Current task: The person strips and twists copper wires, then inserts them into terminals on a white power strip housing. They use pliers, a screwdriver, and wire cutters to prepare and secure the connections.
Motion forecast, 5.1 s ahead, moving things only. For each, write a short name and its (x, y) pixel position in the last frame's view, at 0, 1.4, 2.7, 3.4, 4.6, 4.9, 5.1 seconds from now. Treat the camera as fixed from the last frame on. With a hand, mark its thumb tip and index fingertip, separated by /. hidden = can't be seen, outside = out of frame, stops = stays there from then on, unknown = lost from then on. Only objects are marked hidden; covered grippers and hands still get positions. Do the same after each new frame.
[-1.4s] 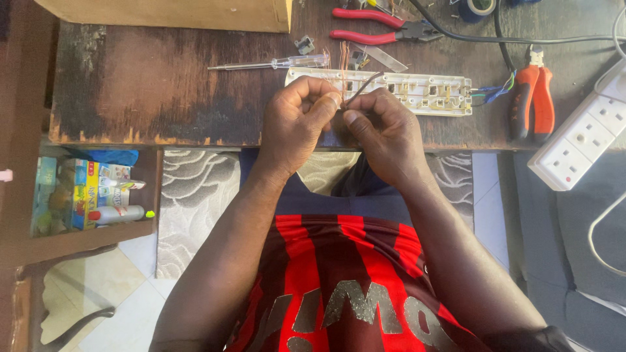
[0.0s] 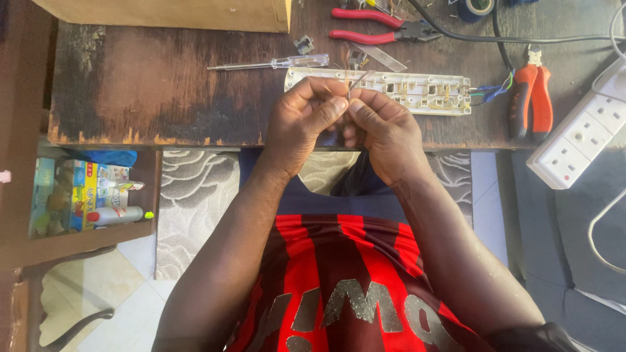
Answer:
frayed copper wire bundle: (349, 92) (358, 92) (351, 106) (355, 100) stops
left hand: (340, 103)/(342, 92) (329, 102)/(347, 102) (346, 110)/(346, 110) (343, 92)/(330, 95) (346, 108)/(333, 109) (341, 101)/(336, 102) (339, 98)/(336, 101)
right hand: (356, 104)/(346, 99) (368, 94)/(354, 100) (351, 119)/(351, 131) (360, 109)/(357, 119) (353, 115)/(360, 114) (358, 106)/(355, 117) (364, 99)/(357, 110)

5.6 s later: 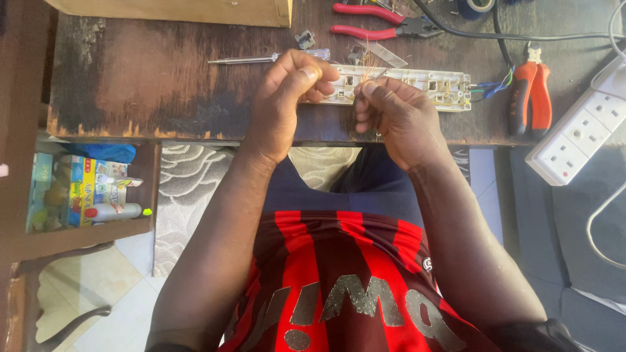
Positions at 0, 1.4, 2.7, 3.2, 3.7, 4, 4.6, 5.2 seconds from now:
frayed copper wire bundle: (364, 80) (359, 76) (366, 63) (368, 62) (369, 64) (386, 52) (379, 60) (352, 68)
left hand: (311, 71)/(319, 76) (350, 98)/(341, 95) (344, 91)/(341, 90) (295, 91)/(309, 74) (338, 96)/(334, 94) (299, 89)/(312, 98) (334, 106)/(326, 86) (282, 110)/(269, 101)
right hand: (371, 85)/(360, 95) (363, 86)/(358, 94) (356, 84)/(354, 81) (362, 78)/(356, 84) (364, 81)/(358, 87) (377, 71)/(367, 70) (380, 69)/(367, 79) (345, 86)/(338, 91)

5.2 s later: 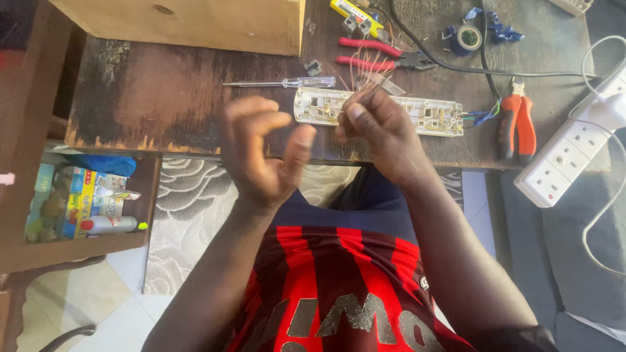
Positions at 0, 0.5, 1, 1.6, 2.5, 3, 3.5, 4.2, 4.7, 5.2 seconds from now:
frayed copper wire bundle: (362, 92) (334, 105) (349, 85) (343, 99) (346, 99) (321, 100) (314, 109) (288, 102) (286, 93) (280, 162)
left hand: (301, 126)/(289, 118) (302, 129)/(294, 128) (208, 106)/(258, 140) (321, 113)/(321, 104) (323, 120)/(329, 106) (318, 122)/(320, 112) (313, 123)/(314, 102) (300, 118)/(298, 132) (301, 143)/(296, 123) (282, 129)/(290, 142)
right hand: (354, 108)/(347, 111) (326, 120)/(319, 122) (343, 99)/(335, 101) (341, 108)/(333, 116) (346, 110)/(338, 114) (331, 114)/(328, 118) (334, 118)/(325, 134) (314, 136)/(315, 137) (319, 129)/(317, 140) (300, 145)/(308, 142)

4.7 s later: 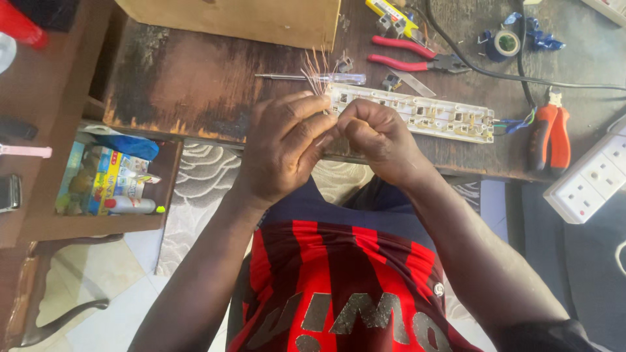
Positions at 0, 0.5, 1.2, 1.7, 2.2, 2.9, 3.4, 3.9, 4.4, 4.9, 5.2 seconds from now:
frayed copper wire bundle: (319, 88) (306, 156) (325, 131) (363, 136) (358, 68) (359, 66) (338, 62) (304, 63) (275, 62) (275, 65) (272, 68)
orange-handled wire cutters: (551, 128) (551, 128) (551, 128) (551, 128) (551, 128) (548, 121) (538, 112) (364, 120) (334, 106) (323, 105) (317, 105)
left hand: (330, 139)/(328, 118) (310, 124)/(316, 137) (329, 135)/(331, 119) (355, 126)/(358, 111) (362, 87)/(361, 98) (362, 87)/(362, 90) (347, 86)/(348, 84) (322, 83)/(327, 77) (300, 83)/(303, 74) (297, 83)/(298, 76) (293, 82)/(295, 75)
right hand: (346, 126)/(343, 137) (327, 141)/(335, 138) (345, 127)/(341, 143) (368, 112)/(364, 129) (395, 103)/(403, 98) (529, 138)/(561, 126) (512, 132)/(543, 122) (361, 141)/(380, 125) (347, 139)/(349, 109) (336, 140)/(339, 107) (329, 141)/(335, 112)

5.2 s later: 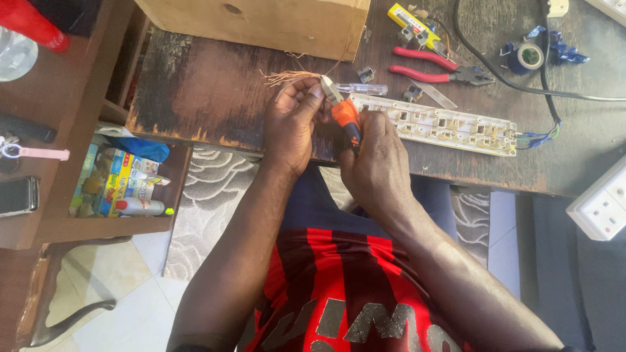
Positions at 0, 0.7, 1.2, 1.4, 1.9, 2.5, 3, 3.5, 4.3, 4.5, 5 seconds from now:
frayed copper wire bundle: (300, 76) (301, 92) (302, 84) (310, 66) (312, 72) stops
orange-handled wire cutters: (344, 114) (331, 125) (334, 126) (330, 133) (375, 140) (600, 138) (587, 143) stops
thin copper wire strand: hidden (333, 79) (339, 85) (332, 88) (351, 98) (401, 126) (398, 132) (394, 137) (384, 142) (385, 151) (369, 152)
left hand: (318, 90)/(320, 83) (307, 97)/(308, 93) (302, 89)/(300, 84) (290, 76)/(282, 65) (346, 101)/(351, 109) (396, 121)/(389, 122) (410, 132)/(408, 129) (388, 135)/(387, 126) (373, 147)/(385, 130) (371, 160)/(373, 150) (352, 142)/(354, 161)
right hand: (351, 149)/(360, 122) (329, 149)/(345, 141) (325, 142)/(330, 147) (324, 150)/(331, 150) (367, 162)/(381, 155) (564, 147)/(579, 157) (528, 127)/(523, 127) (406, 136)/(397, 152) (397, 142)/(387, 165) (395, 146)/(391, 171) (375, 152)/(380, 146)

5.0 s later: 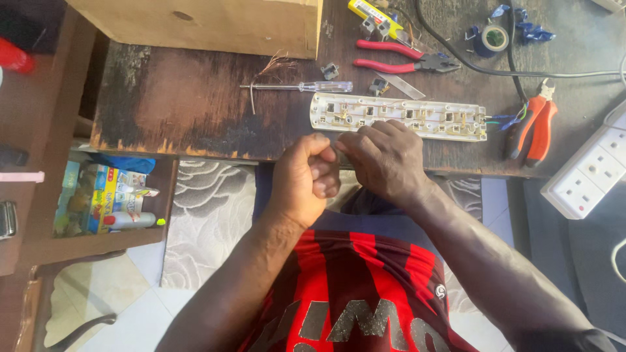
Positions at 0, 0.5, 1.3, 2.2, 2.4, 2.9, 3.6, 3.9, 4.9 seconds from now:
thin copper wire strand: (335, 148) (335, 142) (333, 140) (343, 138) (344, 134) (352, 146) (343, 136) (349, 143) (342, 137)
left hand: (317, 138)/(322, 157) (327, 146)/(324, 132) (316, 133)/(315, 142) (325, 132)/(327, 148) (317, 121)/(316, 146) (343, 152)/(343, 141) (303, 121)/(321, 138) (347, 154)/(342, 124) (344, 149)/(336, 123)
right hand: (341, 146)/(345, 140) (345, 140)/(341, 152) (346, 142)/(351, 138) (352, 144)/(358, 134) (355, 143)/(364, 137) (363, 149)/(362, 155) (359, 146)/(363, 142) (365, 143)/(363, 154) (367, 139)/(365, 152)

